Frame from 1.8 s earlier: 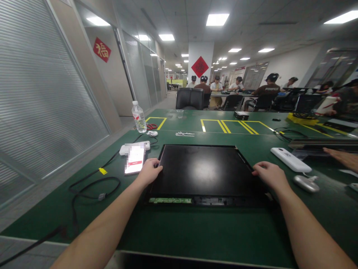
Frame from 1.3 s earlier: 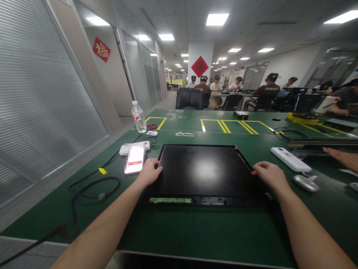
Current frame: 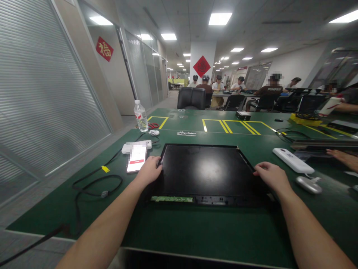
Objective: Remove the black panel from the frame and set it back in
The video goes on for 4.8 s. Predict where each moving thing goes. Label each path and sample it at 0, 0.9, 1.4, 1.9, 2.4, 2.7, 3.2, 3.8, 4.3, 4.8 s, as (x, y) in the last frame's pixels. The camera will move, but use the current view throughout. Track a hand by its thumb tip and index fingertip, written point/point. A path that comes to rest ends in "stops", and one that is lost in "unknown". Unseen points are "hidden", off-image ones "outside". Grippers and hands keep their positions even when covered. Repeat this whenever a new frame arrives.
thin black panel: (204, 170) (204, 169) (204, 166) (203, 164) (203, 164) (203, 164) (203, 165) (203, 165) (203, 164) (204, 162)
left hand: (161, 165)/(162, 159) (156, 169)/(156, 174) (157, 164)/(155, 165) (161, 159)/(156, 157) (162, 157)/(157, 155) (164, 160)/(159, 151) (168, 159)/(165, 155) (167, 160)/(165, 156) (167, 160)/(166, 157) (166, 154)/(167, 149)
right hand: (257, 168)/(254, 170) (257, 175)/(251, 169) stops

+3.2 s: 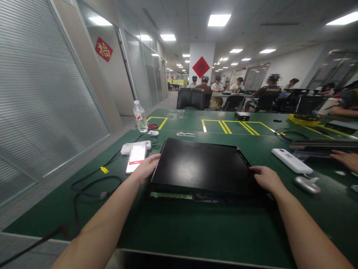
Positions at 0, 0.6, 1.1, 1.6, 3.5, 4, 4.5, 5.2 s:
thin black panel: (202, 165) (203, 165) (203, 165) (203, 162) (216, 157) (245, 152) (281, 151) (279, 155)
left hand: (167, 160)/(165, 156) (167, 160)/(164, 157) (167, 160)/(165, 157) (165, 155)/(166, 150) (164, 157)/(167, 151) (157, 151)/(164, 150) (160, 152)/(165, 152) (171, 162)/(169, 159)
right hand: (256, 176)/(248, 170) (257, 176)/(248, 169) (257, 176)/(248, 169) (257, 176)/(248, 169) (272, 164)/(269, 155) (279, 162)/(284, 156) (294, 166)/(310, 170) (287, 165)/(303, 166)

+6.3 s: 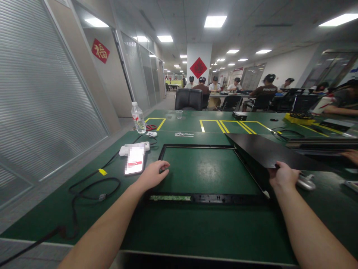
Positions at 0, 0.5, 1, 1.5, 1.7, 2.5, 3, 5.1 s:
thin black panel: (268, 152) (265, 147) (225, 151) (208, 156) (205, 155) (191, 157) (191, 156) (199, 163)
left hand: (169, 170)/(170, 168) (168, 168)/(170, 166) (160, 157)/(159, 154) (154, 154)/(158, 151) (151, 152)/(153, 150) (145, 150)/(147, 146) (146, 150)/(146, 147) (160, 161)/(161, 152)
right hand: (273, 162)/(290, 164) (273, 159)/(285, 161) (264, 161)/(263, 153) (257, 162)/(250, 153) (254, 163)/(247, 155) (251, 159)/(246, 157) (253, 157)/(246, 153) (256, 160)/(254, 162)

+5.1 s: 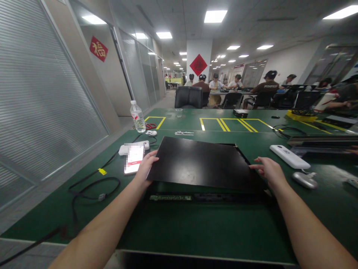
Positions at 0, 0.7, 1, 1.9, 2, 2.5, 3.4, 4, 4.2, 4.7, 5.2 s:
left hand: (160, 160)/(161, 151) (161, 160)/(161, 152) (161, 160)/(161, 152) (165, 162)/(163, 155) (166, 163)/(163, 157) (167, 168)/(165, 161) (163, 167)/(162, 163) (162, 166)/(162, 159) (161, 166)/(159, 158) (163, 168)/(161, 159) (158, 167)/(156, 159)
right hand: (256, 158)/(255, 160) (253, 160)/(252, 163) (252, 162)/(251, 164) stops

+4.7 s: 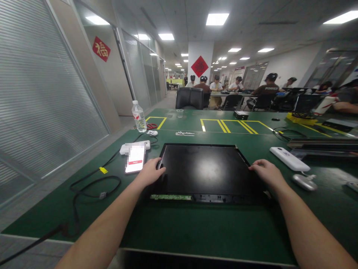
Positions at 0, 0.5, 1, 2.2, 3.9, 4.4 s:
thin black panel: (202, 168) (202, 169) (202, 168) (201, 165) (201, 163) (202, 157)
left hand: (164, 167)/(162, 159) (159, 167)/(156, 158) (155, 169)/(155, 171) (158, 162)/(154, 162) unknown
right hand: (252, 167)/(253, 167) (252, 165)/(252, 166) (254, 171)/(251, 167) (256, 174)/(249, 167) (254, 173)/(248, 167) (250, 163)/(248, 165)

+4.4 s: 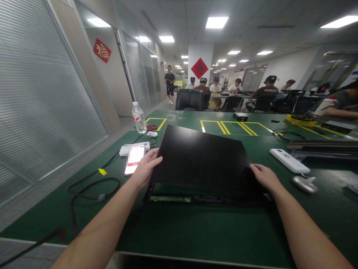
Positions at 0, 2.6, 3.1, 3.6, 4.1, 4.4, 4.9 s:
thin black panel: (202, 159) (272, 154) (270, 153) (270, 153) (247, 149) (233, 148) (219, 150)
left hand: (166, 158)/(164, 150) (170, 170)/(171, 169) (171, 171)/(171, 170) (170, 170)/(171, 169) (168, 164)/(167, 161) (160, 157)/(159, 154) (154, 152)/(157, 151)
right hand: (250, 165)/(248, 167) (279, 165)/(297, 166) (271, 165)/(286, 167) (269, 163)/(285, 164) unknown

